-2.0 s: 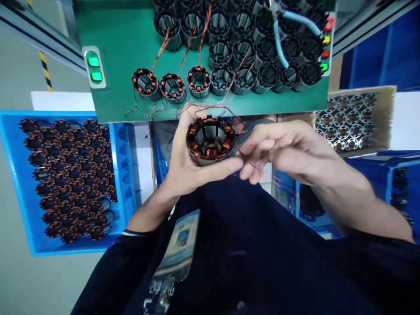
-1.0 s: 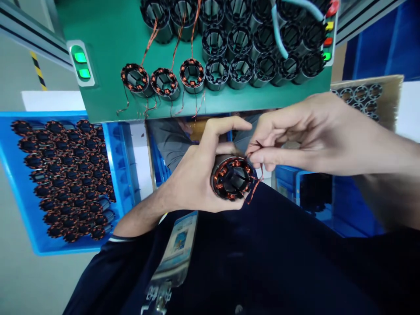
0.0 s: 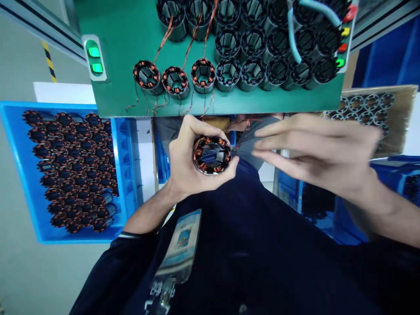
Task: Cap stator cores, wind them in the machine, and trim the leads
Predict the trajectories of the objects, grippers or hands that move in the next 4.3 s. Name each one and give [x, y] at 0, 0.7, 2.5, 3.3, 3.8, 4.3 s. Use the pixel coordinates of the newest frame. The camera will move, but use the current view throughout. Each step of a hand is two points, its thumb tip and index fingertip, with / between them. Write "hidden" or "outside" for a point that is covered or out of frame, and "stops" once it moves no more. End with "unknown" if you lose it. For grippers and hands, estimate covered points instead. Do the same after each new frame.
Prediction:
copper-wound stator core: [212, 155] [220, 164] [253, 209] [187, 181] [192, 172] [200, 171]
blue-handled wire cutters: [301, 16] [301, 16] [301, 16] [301, 16] outside [285, 151]
left hand: [246, 171]/[224, 134] [229, 161]/[226, 147] [254, 214]/[244, 211] [181, 171]/[196, 174] [185, 169]/[194, 159] [194, 169]/[199, 159]

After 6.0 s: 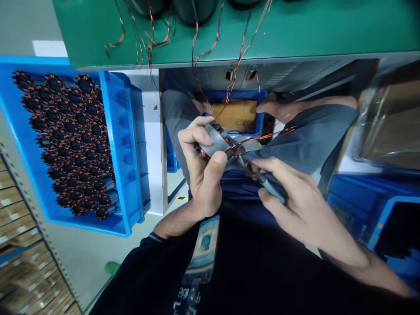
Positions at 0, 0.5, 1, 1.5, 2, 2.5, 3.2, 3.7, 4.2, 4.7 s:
copper-wound stator core: [215, 143] [223, 151] [216, 127] [219, 121] [241, 153] [240, 159] [239, 151] [240, 154] [243, 151] [248, 154]
blue-handled wire cutters: [259, 173] [263, 172] [233, 128] [235, 111] [274, 158] [281, 175] [267, 160] [273, 166] [268, 160] [308, 153]
left hand: [240, 155]/[229, 134] [229, 164]/[223, 152] [220, 122]/[217, 120] [227, 124]/[220, 114] [238, 162]/[245, 136] [244, 175]/[249, 140] [238, 154]/[237, 133] [241, 163]/[247, 137] [237, 141]/[232, 141] [251, 149]/[243, 148]
right hand: [261, 193]/[245, 170] [260, 185]/[240, 160] [230, 124]/[233, 140] [226, 113]/[232, 126] [248, 178]/[252, 165] [279, 178]/[256, 152] [268, 165]/[249, 138] [267, 166]/[251, 149] [267, 164]/[251, 138] [261, 162]/[260, 143]

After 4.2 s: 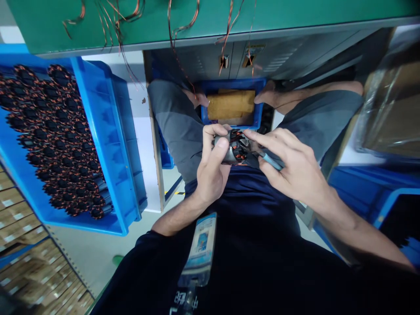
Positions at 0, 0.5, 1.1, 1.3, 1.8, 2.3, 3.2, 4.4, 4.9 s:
copper-wound stator core: [233, 147] [237, 150] [232, 149] [233, 151] [234, 154] [172, 153] [112, 186] [97, 212] [97, 212]
blue-handled wire cutters: [264, 155] [307, 146] [296, 148] [270, 166] [267, 164] [244, 130] hidden [228, 158] [276, 148]
copper-wound stator core: outside outside outside outside outside outside hidden outside [95, 70]
left hand: [226, 136]/[223, 136] [241, 144]/[234, 143] [231, 138]/[222, 142] [233, 142]/[221, 143] [238, 147]/[227, 149] [152, 150]/[161, 146] [113, 194]/[111, 185] outside unknown
right hand: [262, 159]/[244, 132] [254, 158]/[253, 137] [269, 157]/[263, 138] [265, 168]/[249, 138] [258, 163]/[244, 141] [237, 138]/[234, 126] unknown

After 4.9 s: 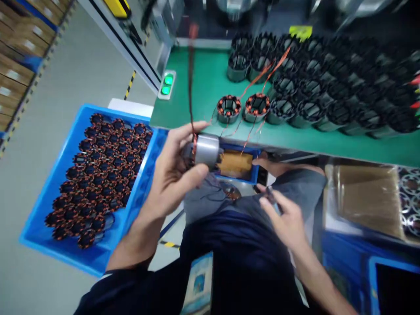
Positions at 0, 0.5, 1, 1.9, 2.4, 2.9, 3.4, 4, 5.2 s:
blue-handled wire cutters: [272, 199] [285, 181] [277, 200] [251, 204] [232, 174] [240, 176] [270, 190] [260, 208] [256, 207]
copper-wound stator core: [205, 151] [234, 188] [226, 179] [228, 183] [221, 171] [227, 181] [234, 193] [227, 190] [232, 192]
left hand: [209, 164]/[196, 122] [239, 208]/[236, 190] [229, 188]/[216, 186] [234, 192]/[226, 194] [223, 168]/[221, 171] [233, 190]/[229, 180] [236, 200]/[236, 179] [230, 195]/[229, 177] [233, 197]/[233, 182]
right hand: [259, 198]/[254, 189] [245, 185]/[247, 188] [257, 206]/[251, 200] [246, 207]/[236, 198] [227, 172]/[231, 180] [227, 184]/[232, 186] [238, 204]/[241, 189] [257, 212]/[246, 192] [252, 208]/[240, 186]

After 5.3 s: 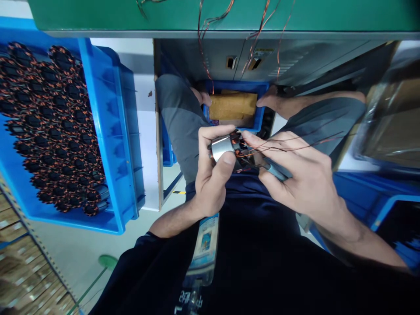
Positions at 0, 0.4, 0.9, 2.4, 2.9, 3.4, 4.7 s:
blue-handled wire cutters: [268, 164] [252, 123] [255, 128] hidden hidden [218, 161] [243, 167]
copper-wound stator core: [230, 149] [235, 124] hidden [134, 162] [85, 216] [85, 206] [32, 243]
left hand: [230, 157]/[229, 132] [238, 109]/[227, 112] unknown
right hand: [259, 166]/[241, 140] [249, 130]/[241, 125] [248, 135]/[240, 130] unknown

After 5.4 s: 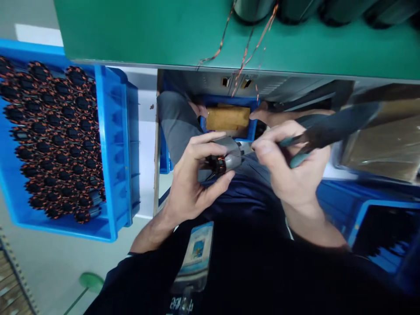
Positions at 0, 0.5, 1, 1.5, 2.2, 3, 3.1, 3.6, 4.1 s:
blue-handled wire cutters: [315, 138] [319, 158] [279, 135] [248, 169] [247, 165] [231, 124] [237, 126] [262, 164] [278, 147]
copper-wound stator core: [224, 156] [230, 153] [223, 154] [212, 146] [217, 148] [216, 137] [216, 140] [224, 164] [223, 160]
left hand: [233, 176]/[226, 151] [242, 176]/[233, 157] [225, 162]/[213, 162] [214, 153]/[218, 138] [220, 156]/[215, 160] [221, 143]/[220, 136] [224, 154]/[226, 148] [221, 177]/[232, 145] [235, 172]/[226, 144]
right hand: [258, 138]/[257, 151] [247, 156]/[250, 159] [239, 157]/[241, 157] [247, 179]/[236, 171] [235, 170]/[243, 173] [220, 134]/[220, 134] [224, 145]/[219, 138] [234, 187]/[238, 175] [236, 162]/[243, 164]

